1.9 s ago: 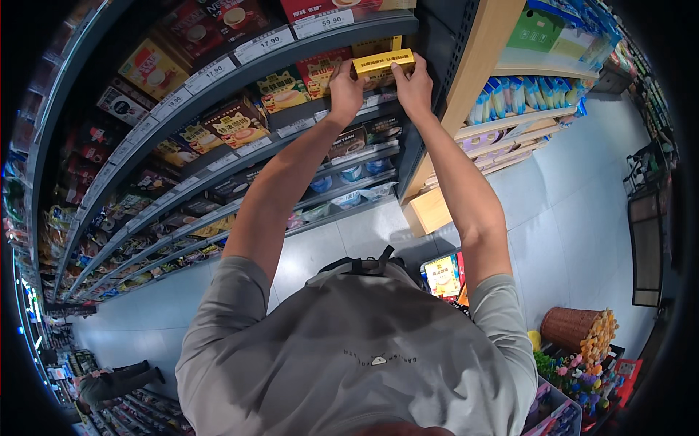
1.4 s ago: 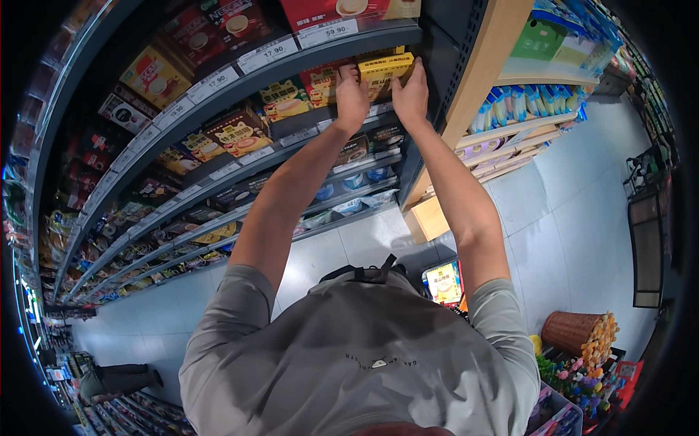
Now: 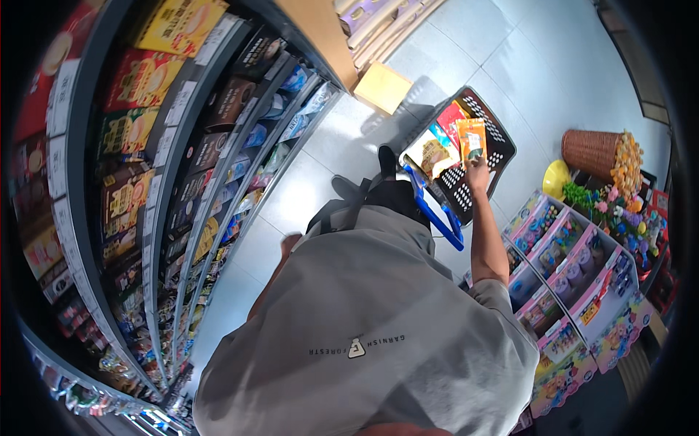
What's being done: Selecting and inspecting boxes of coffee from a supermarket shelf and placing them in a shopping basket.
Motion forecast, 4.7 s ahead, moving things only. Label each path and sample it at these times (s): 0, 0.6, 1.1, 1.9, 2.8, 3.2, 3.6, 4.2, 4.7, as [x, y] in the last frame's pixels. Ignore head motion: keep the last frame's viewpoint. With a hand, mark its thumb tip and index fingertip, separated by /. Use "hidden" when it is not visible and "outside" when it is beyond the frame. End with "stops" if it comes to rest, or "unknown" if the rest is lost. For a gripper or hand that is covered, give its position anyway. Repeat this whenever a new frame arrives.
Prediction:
yellow coffee box: [433, 152] [421, 153] [422, 155] [462, 146] [300, 160] [244, 209] [247, 214] [220, 119] [176, 25]
left hand: [301, 235]/[299, 236] [295, 257]/[295, 257] [306, 271]/[304, 271] [294, 206]/[293, 203] [273, 186]/[283, 173] [253, 191]/[255, 167] [251, 196]/[249, 168] [229, 153]/[207, 144] [163, 73]/[141, 68]
right hand: [465, 159]/[475, 156] [423, 157]/[438, 140] [431, 158]/[436, 148] [472, 155]/[482, 144] [330, 156]/[329, 128] [279, 231]/[248, 220] [287, 236]/[253, 232] [248, 107]/[221, 76] [190, 11]/outside

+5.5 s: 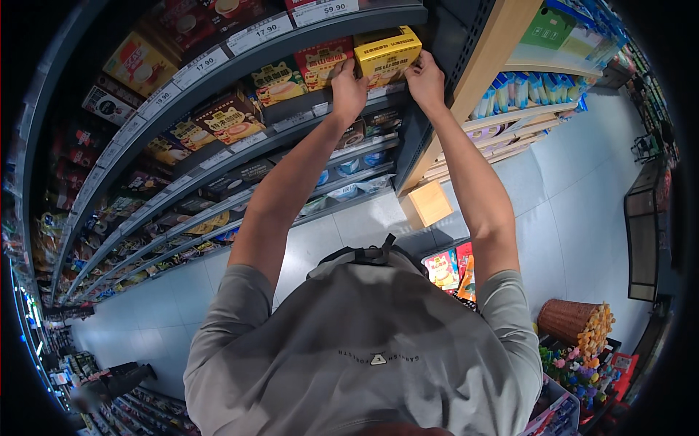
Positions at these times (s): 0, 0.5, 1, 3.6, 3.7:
left hand: [370, 77]/[355, 59] [365, 74]/[353, 59] [366, 76]/[354, 61] [309, 306]/[307, 307] [311, 301]/[310, 302]
right hand: [407, 66]/[416, 51] [399, 70]/[417, 52] [390, 82]/[406, 59] [437, 282]/[444, 282] [443, 283]/[448, 284]

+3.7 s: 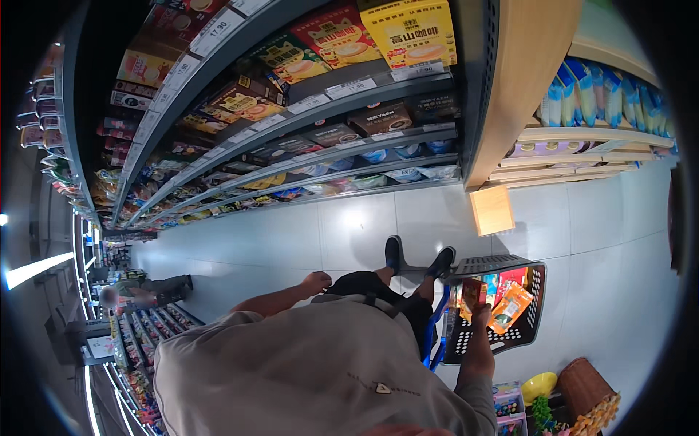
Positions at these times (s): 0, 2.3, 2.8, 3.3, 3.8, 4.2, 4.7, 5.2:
red coffee box: [472, 296] [271, 80] [328, 53] [337, 52] [357, 48] [343, 49] stops
left hand: [330, 281]/[330, 281] [305, 84]/[288, 69] [336, 67]/[317, 52] [348, 62]/[333, 51] [352, 61]/[338, 53] [355, 64]/[337, 51] [340, 90]/[327, 77] [316, 248]/[313, 244]
right hand: [475, 303]/[481, 305] [328, 67]/[312, 24] [363, 54]/[357, 28] [356, 62]/[352, 35] unknown

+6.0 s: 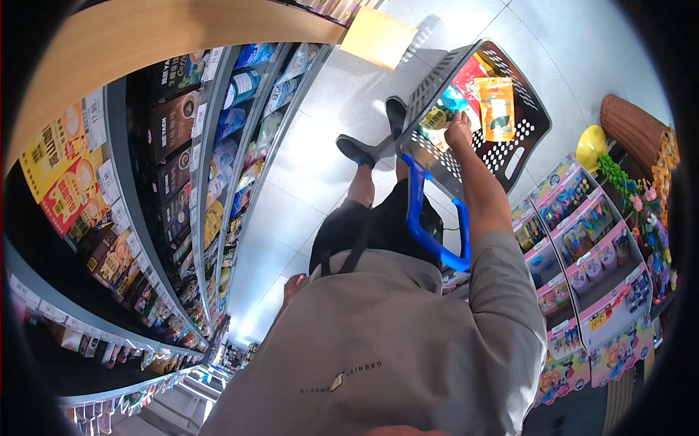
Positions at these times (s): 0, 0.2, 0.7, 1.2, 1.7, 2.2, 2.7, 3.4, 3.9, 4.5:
green coffee box: [441, 123] [438, 130] [445, 136] [454, 136] [500, 155] [233, 270] [199, 270] [210, 280] [164, 257] [106, 211]
left hand: [303, 276]/[303, 276] [319, 287]/[316, 287] [327, 275]/[327, 274] [321, 253]/[324, 251] [279, 198]/[278, 191] [244, 252]/[245, 219] [204, 268]/[203, 244] [204, 277]/[200, 260] [182, 273]/[159, 276] [128, 258]/[103, 272]
right hand: [448, 127]/[456, 110] [440, 121]/[449, 105] [453, 121]/[461, 113] [469, 141]/[482, 136] [518, 140]/[531, 131] [300, 228]/[299, 186] [223, 307]/[190, 270] [241, 324]/[202, 323] [165, 307]/[126, 312] [92, 285]/[87, 300]

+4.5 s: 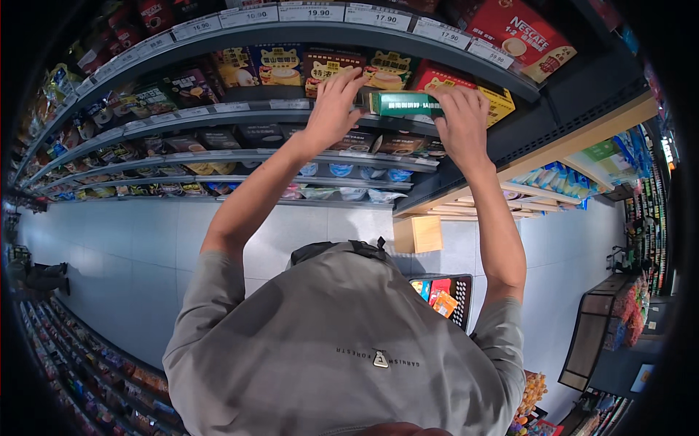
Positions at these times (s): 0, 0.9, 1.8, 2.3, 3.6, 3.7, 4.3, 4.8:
green coffee box: [404, 105] [391, 77] [390, 79] [388, 81] [391, 75] stops
left hand: [362, 111]/[367, 77] [363, 88]/[360, 55] [366, 69]/[380, 52] [370, 66]/[371, 57] [264, 264]/[260, 256] [249, 275]/[243, 273] [272, 290]/[264, 288] [270, 287]/[262, 286]
right hand: [446, 115]/[435, 93] [418, 89]/[417, 68] [417, 75]/[408, 58] [413, 86]/[415, 66] [406, 307]/[420, 306] [401, 306]/[414, 304] [400, 295]/[406, 294] [399, 306]/[405, 303]

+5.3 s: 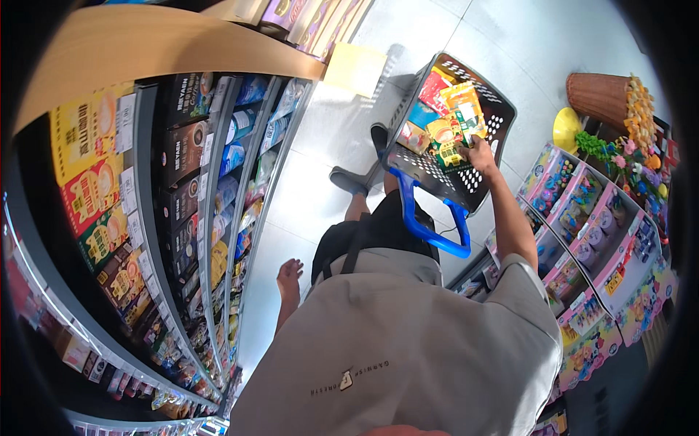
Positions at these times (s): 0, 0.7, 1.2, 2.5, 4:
green coffee box: [448, 143] [339, 196] [236, 203] [158, 230] [117, 190]
left hand: [294, 263]/[294, 260] [291, 216]/[276, 185] [220, 250]/[215, 230] [189, 277]/[165, 271] [128, 266]/[108, 267]
right hand: [457, 150]/[465, 143] [349, 204]/[330, 176] [244, 218]/[234, 188] [159, 282]/[128, 276] [111, 220]/[91, 216]

